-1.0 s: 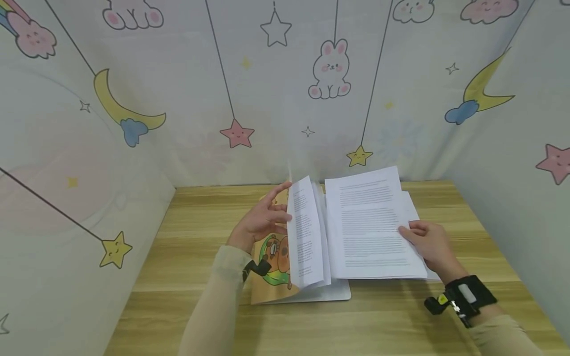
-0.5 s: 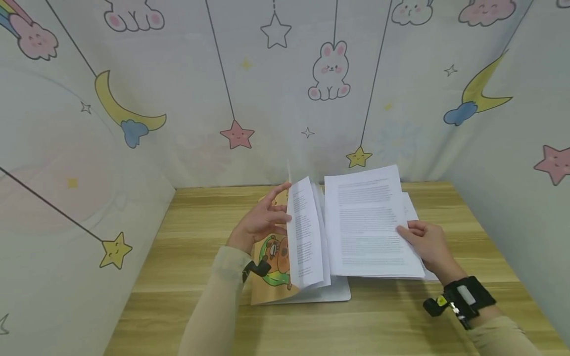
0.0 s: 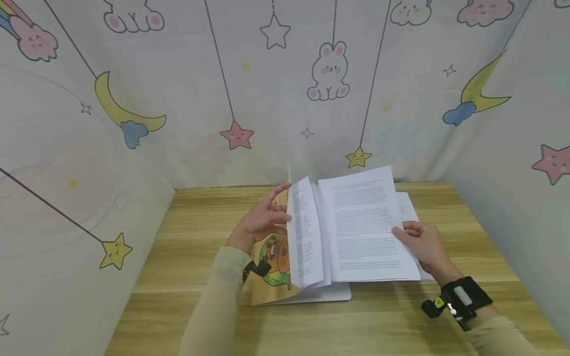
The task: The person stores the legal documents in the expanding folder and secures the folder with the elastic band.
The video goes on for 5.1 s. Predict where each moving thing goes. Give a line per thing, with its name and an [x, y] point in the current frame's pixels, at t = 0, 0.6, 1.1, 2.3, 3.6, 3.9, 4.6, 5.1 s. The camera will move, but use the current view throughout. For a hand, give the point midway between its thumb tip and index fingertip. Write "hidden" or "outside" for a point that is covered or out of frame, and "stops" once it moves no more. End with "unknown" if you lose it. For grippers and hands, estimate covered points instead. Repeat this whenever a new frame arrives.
printed white paper sheet: [364, 226] [360, 231] [352, 232] [344, 234] [339, 234] [337, 235] [333, 235] [331, 236]
right hand: [387, 226] [380, 228] [371, 227] [367, 233] [351, 231] [347, 232] [340, 233] [334, 234]

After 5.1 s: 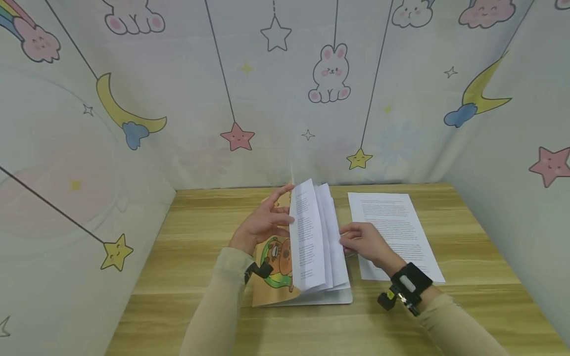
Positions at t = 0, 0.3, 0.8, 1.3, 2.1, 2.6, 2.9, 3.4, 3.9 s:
right hand: [334, 236] [332, 236] [327, 239] [325, 240] [352, 231] [394, 234] [405, 242] [409, 246] [402, 248]

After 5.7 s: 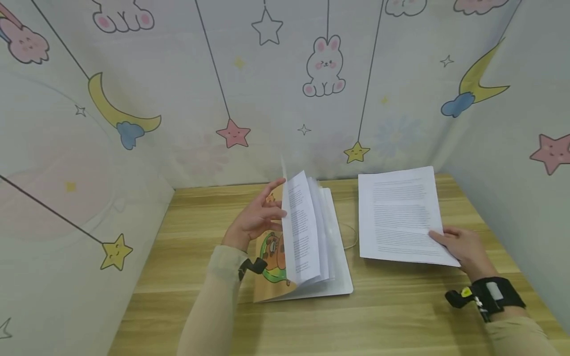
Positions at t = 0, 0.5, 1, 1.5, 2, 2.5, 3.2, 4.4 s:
printed white paper sheet: [403, 218] [384, 219] [375, 224] [373, 224] [370, 223] [369, 224] [362, 227] [357, 224]
right hand: [427, 228] [409, 227] [399, 231] [396, 231] [395, 230] [394, 230] [384, 231] [384, 223]

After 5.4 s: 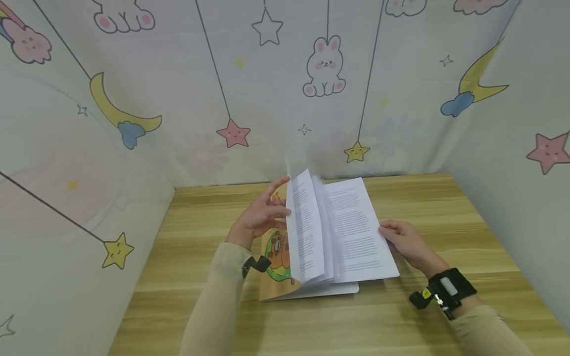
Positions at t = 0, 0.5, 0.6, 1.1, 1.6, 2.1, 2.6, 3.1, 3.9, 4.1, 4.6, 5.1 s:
printed white paper sheet: [352, 231] [348, 232] [347, 232] [343, 232] [339, 233] [335, 234] [333, 235] [332, 234] [332, 234] hidden hidden hidden
left hand: [286, 194] [286, 194] [286, 194] [286, 195] [286, 195] [286, 195] [286, 194] [287, 194] [287, 195] [290, 196] [299, 197] [311, 201]
right hand: [370, 226] [362, 231] [360, 230] [351, 233] [341, 234] [337, 235] [337, 236] [333, 237] [335, 241] [339, 241] [350, 236] [359, 236]

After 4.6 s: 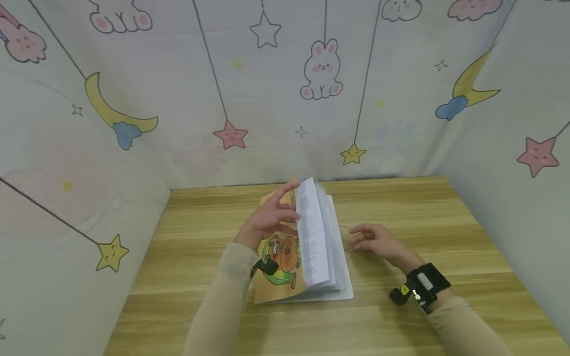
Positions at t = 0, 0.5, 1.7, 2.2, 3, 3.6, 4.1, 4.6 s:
left hand: [296, 199] [308, 203] [323, 215] [319, 221] [304, 234] [306, 240] stops
right hand: [346, 237] [356, 237] [363, 240] [364, 239] [351, 237] [334, 230] [321, 234] [314, 239]

